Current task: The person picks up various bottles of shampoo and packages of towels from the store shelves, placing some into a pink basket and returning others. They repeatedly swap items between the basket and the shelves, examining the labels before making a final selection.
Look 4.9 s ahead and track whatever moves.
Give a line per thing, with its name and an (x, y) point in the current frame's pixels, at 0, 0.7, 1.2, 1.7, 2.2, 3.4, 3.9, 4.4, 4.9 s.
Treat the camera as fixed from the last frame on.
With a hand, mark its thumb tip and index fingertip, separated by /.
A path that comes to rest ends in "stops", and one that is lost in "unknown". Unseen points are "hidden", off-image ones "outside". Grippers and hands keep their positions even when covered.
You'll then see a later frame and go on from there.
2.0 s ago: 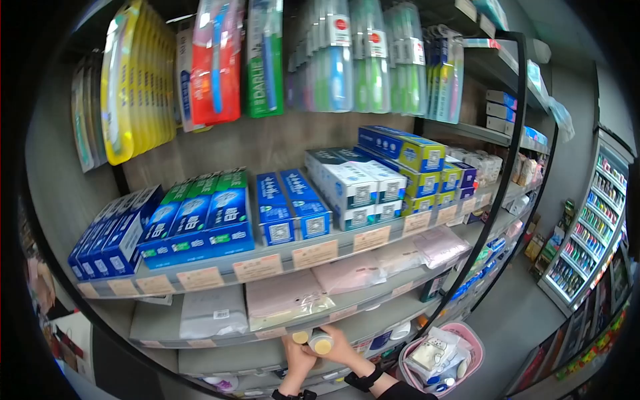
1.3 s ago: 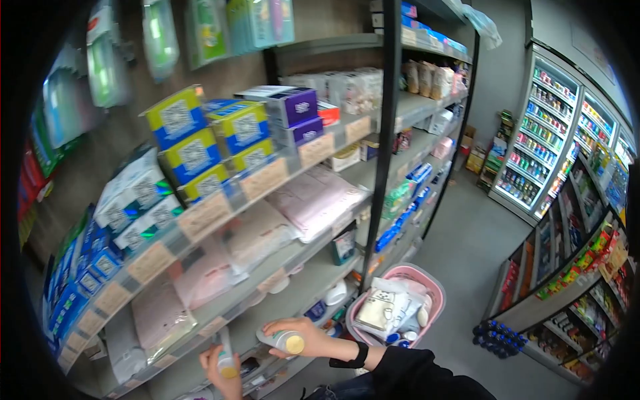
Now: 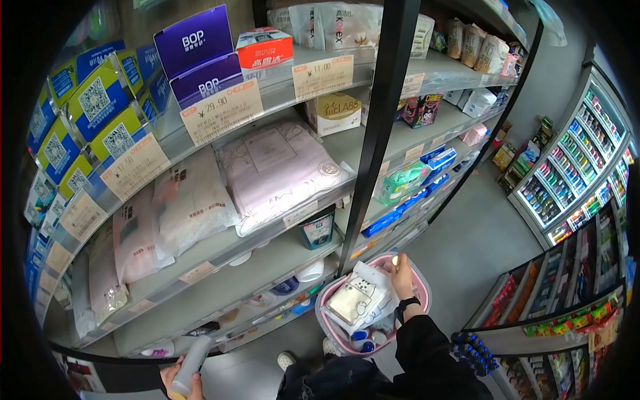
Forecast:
white shampoo bottle with gold cap: (191, 366) (285, 364) (293, 372) (297, 372) (343, 336) (373, 322) (369, 311) (369, 319) (369, 319)
left hand: (197, 373)/(168, 362) (303, 370)/(285, 351) (307, 382)/(295, 361) (309, 382)/(297, 361) (291, 370)/(284, 359) (240, 379)/(235, 374) (202, 383)/(197, 377) (157, 366)/(144, 352) (133, 309)/(130, 306)
right hand: (391, 264)/(400, 253) (312, 371)/(299, 347) (294, 387)/(287, 367) (301, 388)/(293, 368) (346, 344)/(354, 323) (368, 313)/(373, 299) (363, 316)/(371, 296) (343, 342)/(351, 329) (309, 381)/(311, 374)

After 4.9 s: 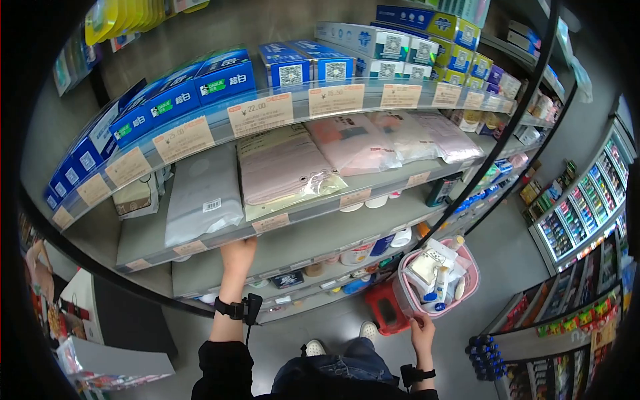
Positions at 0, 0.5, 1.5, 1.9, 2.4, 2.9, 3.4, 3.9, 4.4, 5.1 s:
white shampoo bottle with blue cap: hidden (251, 238) (396, 304) (426, 294) (488, 259) (457, 267) (459, 269) stops
left hand: (253, 230)/(247, 227) (241, 223)/(236, 222) (386, 309)/(386, 288) (412, 306)/(413, 288) (393, 277)/(394, 267) (380, 279)/(378, 271) (377, 281)/(375, 273) (320, 236)/(308, 222) (279, 213)/(271, 213) (291, 228)/(261, 221)
right hand: (413, 319)/(414, 313) (412, 328)/(413, 323) (404, 312)/(411, 285) (427, 303)/(431, 284) (483, 257)/(494, 256) (451, 273)/(460, 261) (441, 290)/(454, 273) (444, 284)/(454, 274) stops

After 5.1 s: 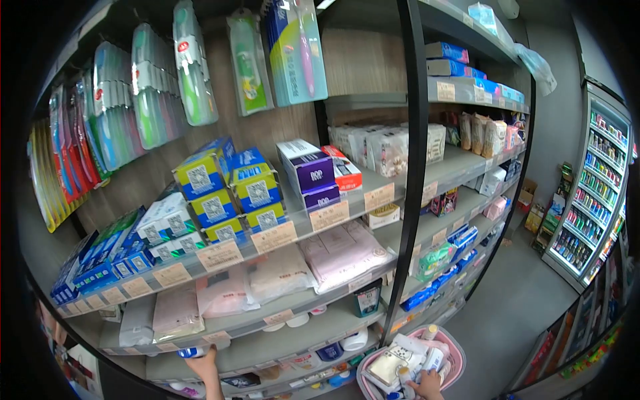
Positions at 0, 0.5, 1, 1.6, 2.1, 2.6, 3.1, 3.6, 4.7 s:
white shampoo bottle with blue cap: (194, 352) (224, 391) outside outside outside (443, 366) (463, 344) (427, 360) (438, 361)
left hand: (211, 345)/(189, 339) outside/(218, 382) outside outside outside outside outside outside outside
right hand: (408, 383)/(422, 373) (377, 390)/(381, 378) outside outside outside (453, 365)/(460, 349) (468, 341)/(475, 328) (428, 371)/(432, 353) (432, 393)/(433, 388)

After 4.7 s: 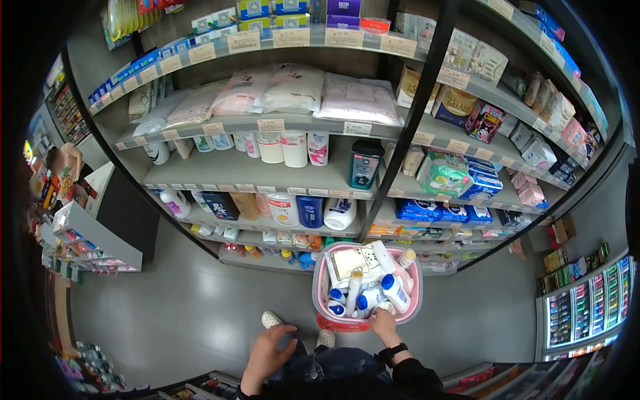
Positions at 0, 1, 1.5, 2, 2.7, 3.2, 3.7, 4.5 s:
towel package with cartoon cat: (356, 262) (347, 251) (304, 271) (168, 256) (130, 235) (128, 178) (143, 172) (132, 131)
left hand: (295, 341)/(294, 330) (260, 351)/(255, 341) (237, 319)/(242, 304) (158, 281)/(167, 278) (118, 253)/(121, 246) (116, 202)/(120, 194) (131, 175)/(125, 169) (123, 163)/(120, 147)
right hand: (369, 317)/(372, 314) (345, 263)/(347, 261) (310, 293)/(311, 287) (160, 294)/(156, 290) (136, 246)/(135, 224) (123, 191)/(129, 165) (131, 186)/(144, 168) (126, 117)/(131, 107)

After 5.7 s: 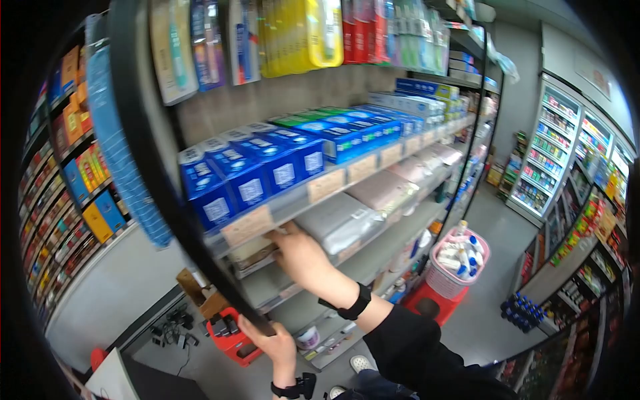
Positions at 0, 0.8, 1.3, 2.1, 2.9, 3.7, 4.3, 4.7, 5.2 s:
white shampoo bottle with gold cap: hidden (474, 238) (465, 251) (471, 232) (450, 218) (402, 221) (393, 225) (394, 225) hidden
towel package with cartoon cat: (254, 251) (279, 230) stops
left hand: (270, 325)/(242, 314) (264, 323)/(237, 325) (248, 338)/(225, 343) (230, 341)/(213, 340) (244, 334)/(223, 333) (259, 327)/(240, 325) stops
right hand: (282, 250)/(270, 235) (443, 262)/(441, 258) (460, 256)/(462, 242) (474, 228)/(477, 219) (452, 208)/(448, 202) (389, 212)/(384, 205) (386, 221)/(381, 215) (384, 229)/(387, 214) (376, 227)/(375, 223)

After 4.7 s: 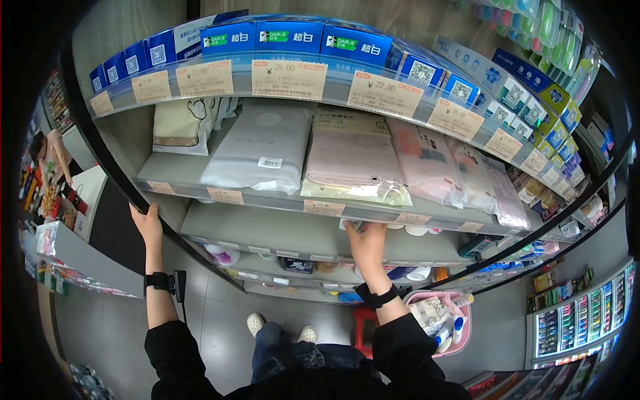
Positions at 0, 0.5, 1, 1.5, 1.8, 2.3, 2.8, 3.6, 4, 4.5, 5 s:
left hand: (152, 204)/(141, 190) (152, 204)/(141, 189) (152, 205)/(140, 188) (152, 204)/(142, 190) (152, 204)/(144, 193) (153, 203)/(147, 195) (152, 205)/(148, 197) (150, 202)/(144, 196) (147, 202)/(141, 197) (149, 205)/(134, 205) (301, 282)/(303, 276)
right hand: (351, 221)/(369, 208) (349, 213)/(355, 207) (355, 219)/(362, 213) (365, 318)/(368, 313) (364, 340)/(367, 337) (357, 355)/(361, 352) (359, 353)/(363, 350) (362, 359)/(366, 355) (378, 356)/(380, 349) (430, 341)/(437, 339) (432, 335)/(452, 334)

